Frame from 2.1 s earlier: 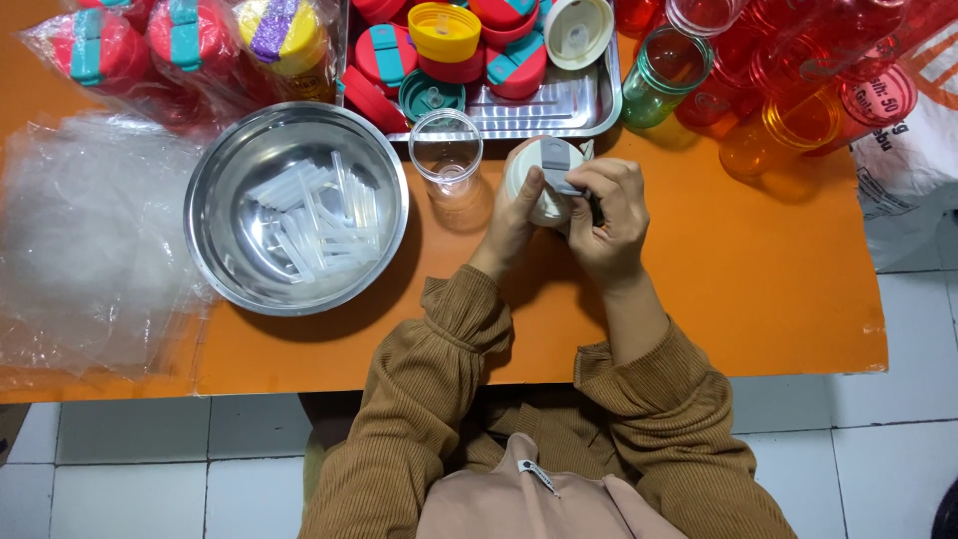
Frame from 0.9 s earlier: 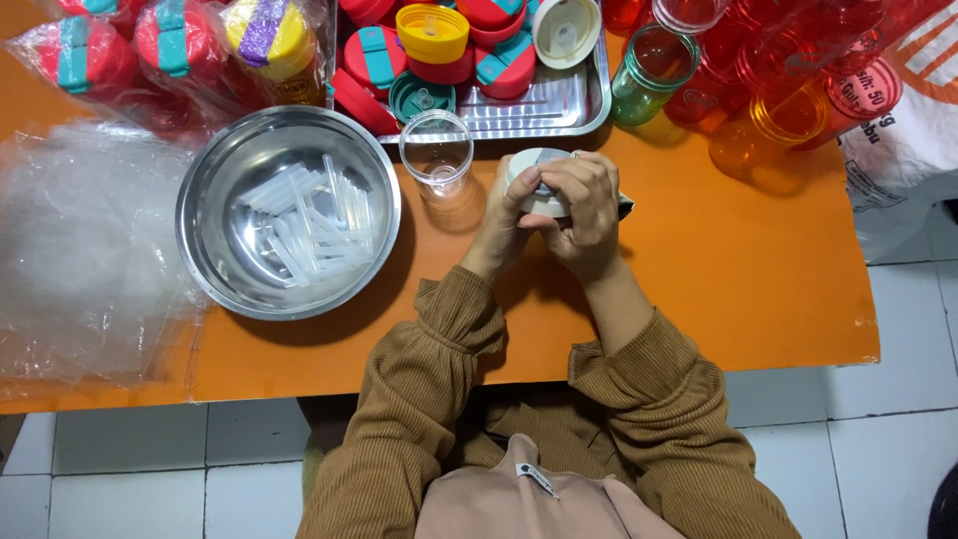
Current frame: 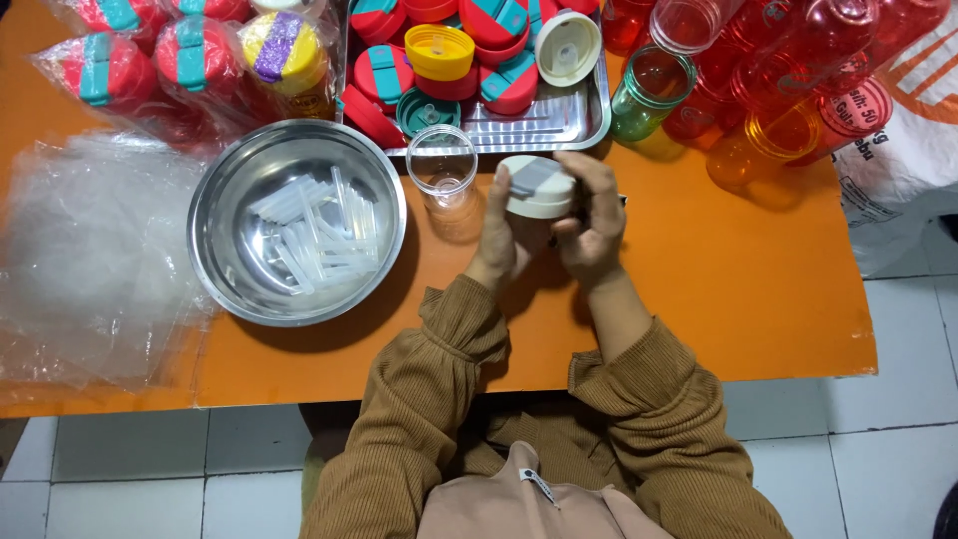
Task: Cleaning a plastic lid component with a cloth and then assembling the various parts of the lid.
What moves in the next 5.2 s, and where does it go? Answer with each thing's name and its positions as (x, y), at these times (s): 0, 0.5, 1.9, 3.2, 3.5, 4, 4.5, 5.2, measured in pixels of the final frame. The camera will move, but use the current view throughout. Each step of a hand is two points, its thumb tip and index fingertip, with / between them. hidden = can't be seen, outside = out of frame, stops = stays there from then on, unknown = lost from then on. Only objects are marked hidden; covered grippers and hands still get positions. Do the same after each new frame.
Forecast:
cream lid with gray flap: (536, 186) (517, 176) (526, 165) (535, 174) (515, 194) (518, 177) (514, 203) (514, 196)
green and white patterned cloth: (611, 214) (561, 218) (531, 163) (512, 180) (539, 178) (507, 185) (534, 169) (516, 197)
left hand: (503, 162)/(536, 161) (466, 160)/(524, 152) (485, 176)/(516, 150) (502, 176)/(528, 142) (473, 177)/(508, 152) (477, 171)/(518, 143) (481, 187)/(519, 159) (471, 188)/(515, 153)
right hand: (553, 229)/(567, 161) (546, 218)/(565, 162) (541, 220)/(516, 206) (539, 240)/(512, 217) (544, 224)/(530, 204) (509, 242)/(503, 209) (528, 221)/(525, 170) (531, 243)/(510, 219)

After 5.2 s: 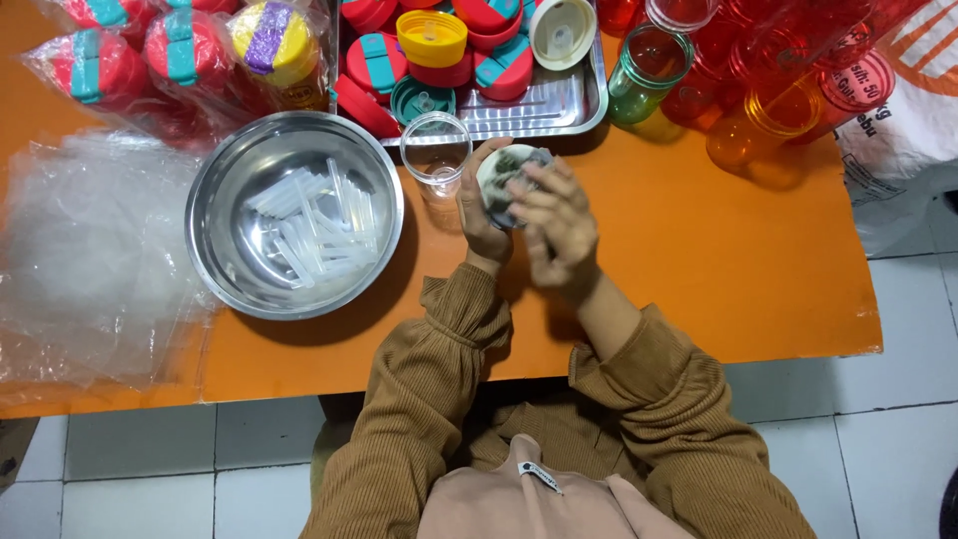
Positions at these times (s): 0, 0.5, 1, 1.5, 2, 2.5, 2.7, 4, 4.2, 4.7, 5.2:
cream lid with gray flap: (510, 183) (503, 176) (536, 167) (523, 168) (524, 150) (514, 170) (510, 176) (510, 172) (516, 171) (518, 169) (528, 158)
green and white patterned cloth: (512, 183) (506, 194) (566, 138) (543, 146) (522, 154) (532, 161) (552, 147) (540, 165) (557, 163) (547, 156) (524, 160)
left hand: (467, 176)/(511, 138) (451, 177)/(492, 135) (504, 181)/(513, 132) (508, 183)/(502, 134) (496, 169)/(511, 132) (483, 174)/(521, 141) (454, 174)/(514, 142) (476, 187)/(516, 129) (482, 184)/(523, 125) (515, 194)/(520, 132) (516, 195)/(517, 130)
right hand: (528, 230)/(506, 206) (524, 244)/(502, 223) (582, 199)/(565, 155) (546, 215)/(536, 174) (530, 218)/(519, 185) (534, 217)/(531, 190) (556, 208)/(551, 179) (553, 252)/(541, 188) (576, 203)/(562, 174) (566, 208)/(548, 177) (551, 212)/(527, 186)

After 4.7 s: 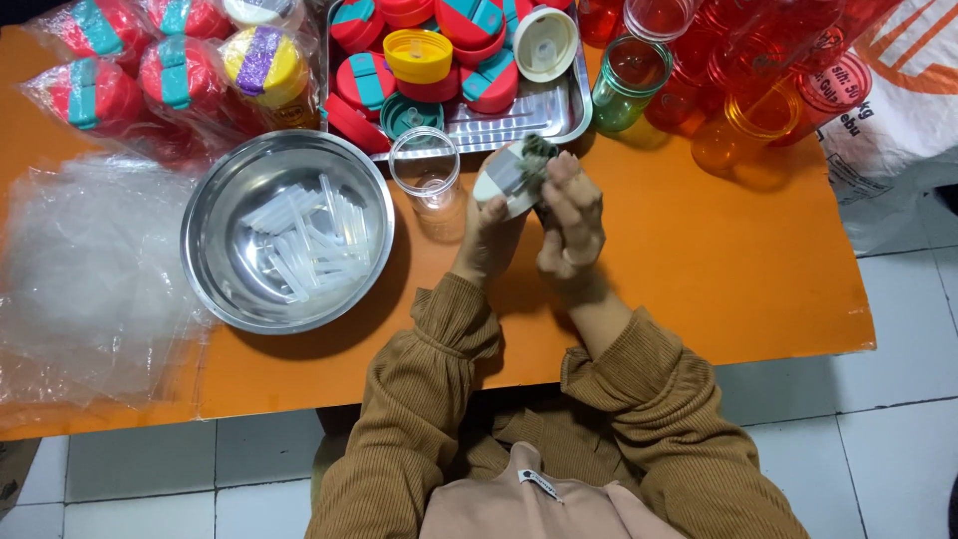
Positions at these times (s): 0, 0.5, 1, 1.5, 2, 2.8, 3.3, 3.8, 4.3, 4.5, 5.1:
cream lid with gray flap: (509, 178) (519, 168) (514, 176) (512, 179) (513, 181) (521, 186) (525, 193) (513, 187) (518, 190) (507, 182) (508, 172)
green and white patterned cloth: (536, 165) (514, 170) (533, 166) (537, 157) (547, 164) (594, 176) (543, 152) stops
left hand: (506, 203)/(511, 143) (507, 204)/(508, 141) (519, 199)/(496, 139) (505, 197)/(496, 129) (474, 185)/(503, 133) (460, 164)/(530, 169) (465, 165)/(543, 169) (466, 169)/(520, 154) (474, 172)/(517, 156) (460, 162)/(502, 146) (463, 159)/(507, 147)
right hand: (557, 215)/(538, 185) (542, 220)/(518, 195) (549, 211)/(540, 185) (544, 207)/(535, 179) (560, 197)/(550, 170) (596, 188)/(627, 167) (548, 186)/(536, 168) (530, 192)/(512, 163) (533, 194)/(518, 168) (538, 189)/(525, 184) (524, 203)/(529, 181)

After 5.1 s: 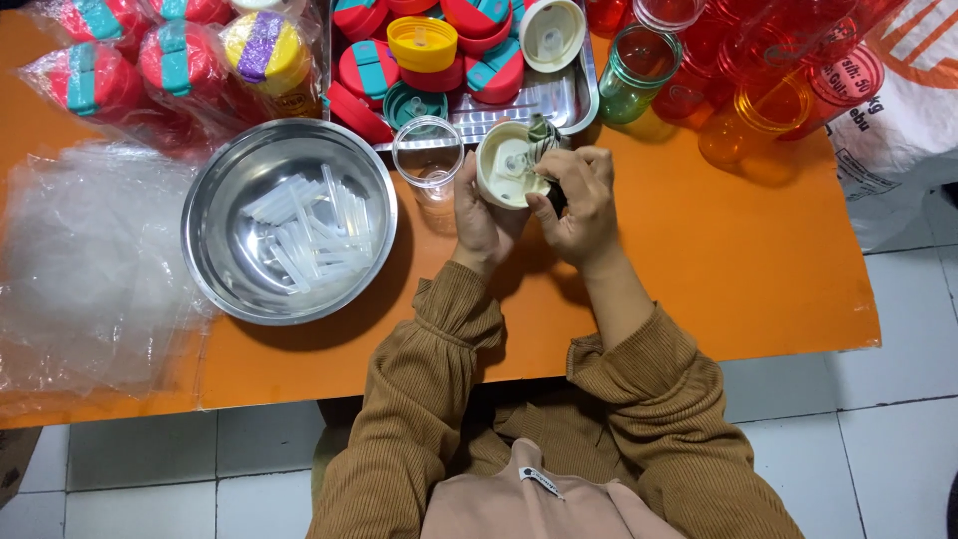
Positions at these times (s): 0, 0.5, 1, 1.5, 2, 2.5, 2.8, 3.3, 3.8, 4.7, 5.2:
cream lid with gray flap: (513, 165) (510, 162) (511, 165) (517, 175) (514, 172) (504, 168) (518, 172) (517, 182) (533, 176) (525, 181) (531, 187)
green and white patterned cloth: (545, 148) (550, 147) (549, 148) (562, 167) (541, 189) (501, 215) (537, 205) (497, 216) (533, 210) (557, 216) (543, 229)
left hand: (469, 152)/(513, 139) (466, 163)/(502, 138) (463, 156)/(505, 134) (471, 153)/(519, 130) (478, 156)/(504, 129) (464, 161)/(501, 144) (478, 149)/(522, 139) (475, 168)/(519, 153) (493, 163)/(529, 143) (471, 154)/(518, 148) (489, 153)/(542, 145)
right hand: (530, 197)/(535, 174) (536, 187)/(530, 174) (539, 183)/(526, 171) (561, 169)/(561, 154) (535, 186)/(538, 185) (492, 224)/(497, 200) (529, 192)/(540, 199) (497, 223)/(496, 211) (526, 203)/(524, 212) (571, 169)/(575, 164) (553, 174)/(547, 169)

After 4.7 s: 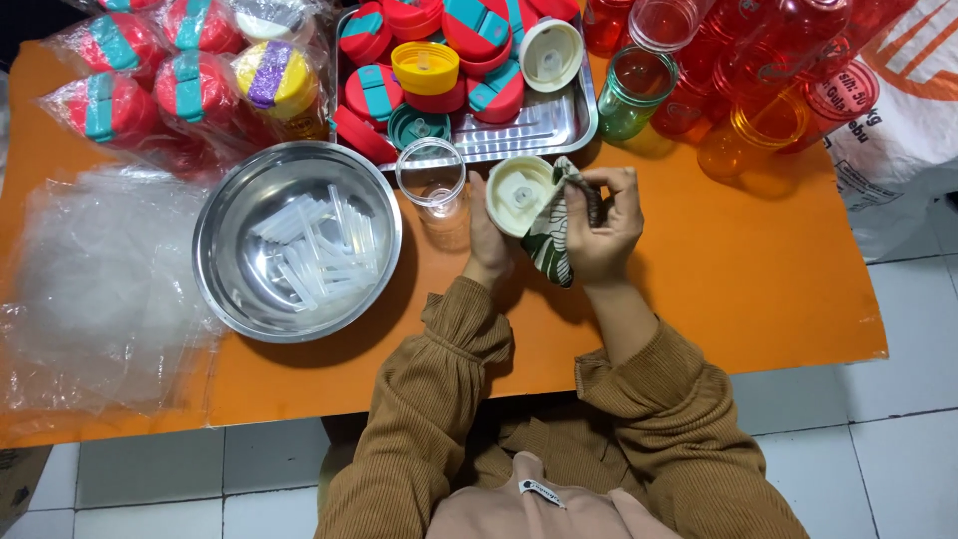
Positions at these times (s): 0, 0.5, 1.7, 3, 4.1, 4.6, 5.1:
green and white patterned cloth: (555, 229) (543, 242) (518, 248) (516, 249) (533, 247) (531, 247) (527, 254)
left hand: (471, 171)/(517, 164) (489, 170)/(540, 161) (460, 175)/(514, 168) (457, 179)/(502, 146) (483, 177)/(549, 164) (473, 163)/(531, 162) (503, 170)/(509, 157)
right hand: (568, 184)/(573, 179) (551, 189)/(545, 184) (512, 219)/(519, 200) (514, 215)/(518, 187) (547, 197)/(530, 198) (538, 203)/(523, 191) (538, 216)/(525, 204)

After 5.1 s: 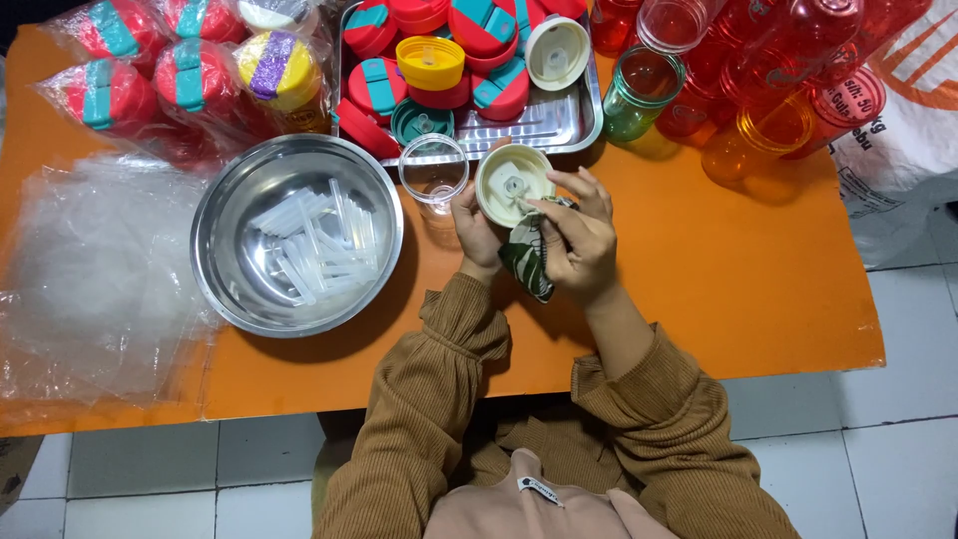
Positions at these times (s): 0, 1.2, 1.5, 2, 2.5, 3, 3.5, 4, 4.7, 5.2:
green and white patterned cloth: (528, 252) (525, 232) (522, 236) (524, 242) (534, 241) (538, 243) (536, 241) (537, 233) (549, 213) (535, 219)
left hand: (507, 167)/(513, 154) (487, 190)/(504, 145) (489, 178)/(500, 143) (495, 175)/(518, 160) (472, 173)/(499, 150) (495, 175)/(515, 144) (485, 173)/(518, 154) (474, 173)/(518, 155) (485, 177)/(511, 147) (465, 170)/(535, 154)
right hand: (541, 214)/(528, 202) (510, 224)/(510, 209) (507, 230)/(513, 212) (509, 230)/(509, 215) (544, 208)/(548, 203) (530, 217)/(536, 212) (524, 221)/(534, 213) (534, 205)/(540, 207) (550, 188)/(548, 187) (508, 239)/(507, 211)

